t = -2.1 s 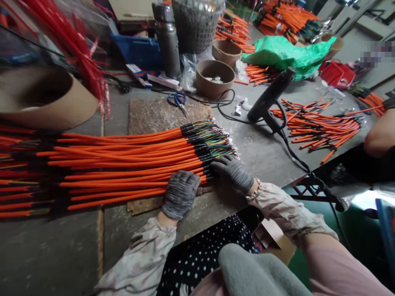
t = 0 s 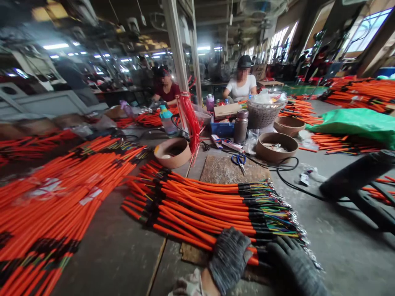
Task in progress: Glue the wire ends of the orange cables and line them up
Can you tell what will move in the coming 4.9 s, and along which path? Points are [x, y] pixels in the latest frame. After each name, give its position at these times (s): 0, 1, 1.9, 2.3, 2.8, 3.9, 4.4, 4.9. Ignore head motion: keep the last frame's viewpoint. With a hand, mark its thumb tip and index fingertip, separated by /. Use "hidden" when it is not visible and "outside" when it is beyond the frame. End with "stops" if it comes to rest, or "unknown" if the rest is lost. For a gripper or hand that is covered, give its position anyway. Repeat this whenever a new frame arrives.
bundle of orange cables: [207, 212] [203, 208] [203, 208] [198, 208] stops
left hand: [250, 250]/[247, 240] [249, 246]/[249, 240] [249, 246]/[249, 240] [249, 246]/[249, 241] [249, 243]/[248, 241] [242, 224]/[243, 221] [242, 223]/[242, 219] [240, 223]/[245, 215]
right hand: [271, 253]/[265, 249] [265, 247]/[264, 248] [266, 248]/[261, 245] [265, 245]/[265, 248] [267, 249]/[268, 246] [268, 220]/[264, 218] [267, 226]/[259, 218] [266, 225]/[261, 218]

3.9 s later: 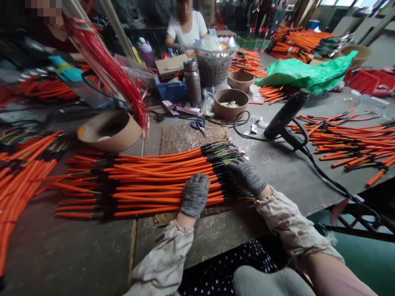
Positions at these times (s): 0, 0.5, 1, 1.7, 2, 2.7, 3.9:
bundle of orange cables: [160, 183] [159, 185] [161, 186] [160, 185] [158, 184] [159, 179] [197, 163]
left hand: [208, 182]/[208, 179] [208, 182]/[208, 179] [207, 182]/[211, 175] [212, 180]/[211, 179] [212, 179]/[212, 178] [209, 176]/[207, 176] [210, 173]/[207, 173]

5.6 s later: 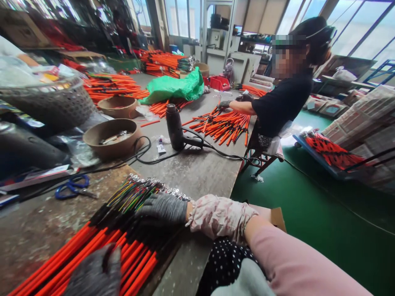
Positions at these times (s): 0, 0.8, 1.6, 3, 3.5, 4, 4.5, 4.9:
bundle of orange cables: [80, 257] outside outside outside outside outside outside outside
left hand: [113, 249]/[112, 253] [113, 253]/[115, 245] [120, 247]/[123, 240] [109, 237]/[105, 228] [112, 235]/[112, 231] [121, 239]/[122, 238] [117, 242]/[116, 238] [119, 242]/[118, 238]
right hand: [138, 224]/[135, 217] [143, 219]/[139, 219] [135, 227]/[132, 224] [143, 193]/[142, 191] [149, 185]/[147, 184] [150, 184]/[148, 183] [131, 225]/[123, 223] [130, 227]/[133, 224]

